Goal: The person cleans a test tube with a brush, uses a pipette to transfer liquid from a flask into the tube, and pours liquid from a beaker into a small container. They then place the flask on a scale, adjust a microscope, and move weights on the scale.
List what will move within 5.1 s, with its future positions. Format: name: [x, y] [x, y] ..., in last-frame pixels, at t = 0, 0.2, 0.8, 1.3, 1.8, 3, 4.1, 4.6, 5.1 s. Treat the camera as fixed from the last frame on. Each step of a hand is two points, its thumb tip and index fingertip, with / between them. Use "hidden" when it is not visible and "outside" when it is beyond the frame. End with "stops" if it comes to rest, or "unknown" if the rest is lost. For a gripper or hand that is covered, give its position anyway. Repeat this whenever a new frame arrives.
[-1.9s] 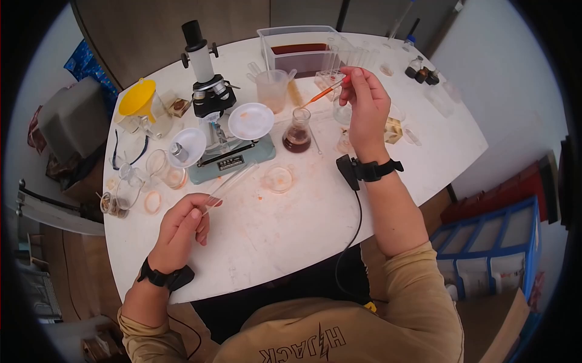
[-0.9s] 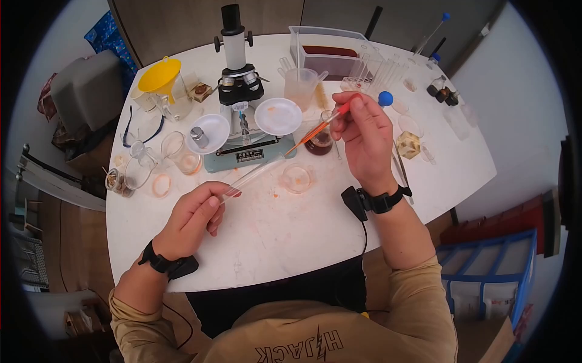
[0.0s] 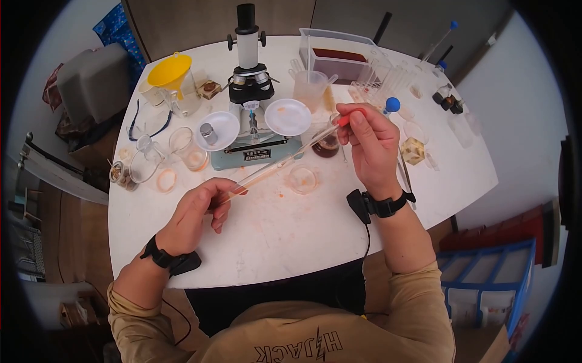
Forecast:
glass dropper with red bulb: [323, 134] [323, 136] [328, 132] [328, 132] [328, 133] [358, 110] [340, 122] [341, 122] [356, 111]
right hand: [354, 115]/[337, 108] [353, 115]/[337, 108] [364, 112]/[345, 104] [364, 111]/[346, 103] [364, 113]/[345, 105] [389, 96]/[383, 93] [351, 108]/[350, 108] [349, 110]/[350, 108] [373, 94]/[368, 94]

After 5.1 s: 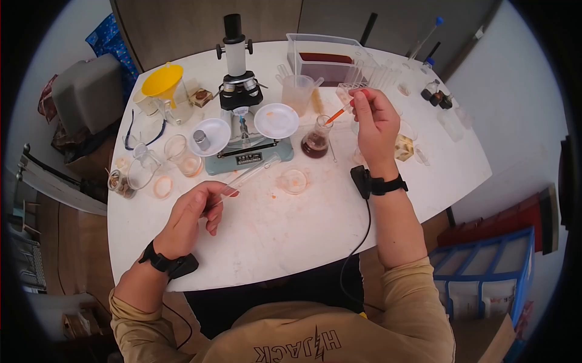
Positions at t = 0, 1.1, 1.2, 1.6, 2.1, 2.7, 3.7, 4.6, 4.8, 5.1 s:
glass dropper with red bulb: [341, 112] [335, 114] [330, 121] [316, 129] [308, 134] [313, 130] [337, 115] [327, 123] stops
left hand: [201, 188]/[232, 196] [215, 199]/[234, 194] [215, 199]/[234, 194] [215, 200]/[236, 194] [203, 186]/[234, 195] stops
right hand: [357, 94]/[352, 94] [371, 97]/[351, 91] [364, 100]/[344, 95] [350, 105]/[330, 101] [337, 112]/[320, 107] [345, 108]/[324, 101] [348, 102]/[346, 101] [335, 111]/[335, 109] stops

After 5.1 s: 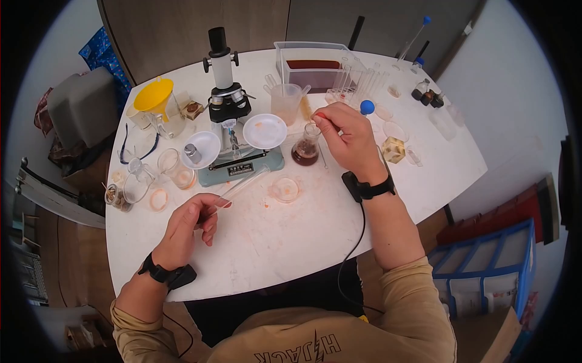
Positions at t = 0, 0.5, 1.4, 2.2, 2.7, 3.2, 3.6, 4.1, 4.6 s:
glass dropper with red bulb: [314, 131] [315, 130] [332, 115] [322, 128] [305, 140] [301, 144] [308, 137] [334, 117] [334, 113]
right hand: [320, 120]/[320, 119] [319, 121]/[321, 120] [351, 98]/[343, 98] [357, 104]/[335, 101] [333, 118]/[314, 114] [323, 126]/[308, 120] [333, 117]/[316, 112] [361, 101]/[355, 97] [355, 100]/[350, 96]

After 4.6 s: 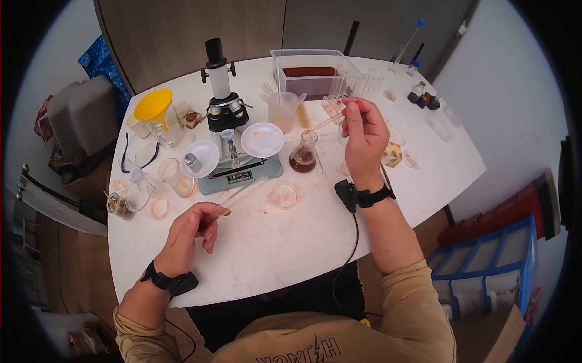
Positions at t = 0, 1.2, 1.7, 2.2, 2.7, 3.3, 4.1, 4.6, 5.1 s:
glass dropper with red bulb: [329, 120] [309, 85] [290, 91] [288, 96] [280, 100] stops
glass test tube: [236, 196] [219, 185] [213, 186] [210, 185] [195, 169] [228, 173] [227, 197] [249, 193] [250, 193]
left hand: [192, 209]/[225, 215] [182, 203]/[214, 207] [181, 203]/[213, 205] [178, 201]/[210, 203] [181, 203]/[200, 193] [207, 214]/[220, 198] [186, 204]/[206, 194] [183, 203]/[206, 197] [177, 202]/[207, 198]
right hand: [349, 107]/[345, 103] [316, 77]/[315, 77] [287, 86]/[294, 85] [285, 93]/[294, 93] [274, 91]/[273, 84] [226, 188]/[222, 178] [228, 208]/[224, 200] [247, 203]/[242, 194] [249, 205]/[248, 200]

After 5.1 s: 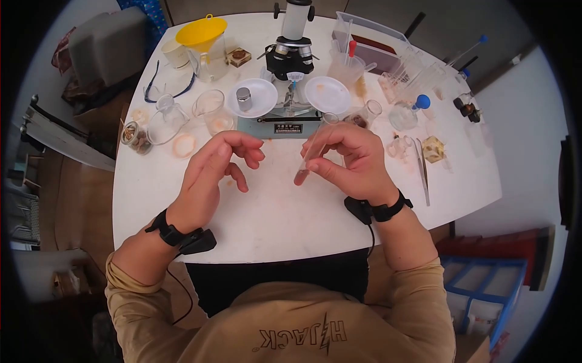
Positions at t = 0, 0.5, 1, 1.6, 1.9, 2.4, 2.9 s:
left hand: [224, 141]/[257, 143] [218, 136]/[256, 143] [199, 130]/[257, 142] [185, 127]/[251, 143] [190, 126]/[249, 147] unknown

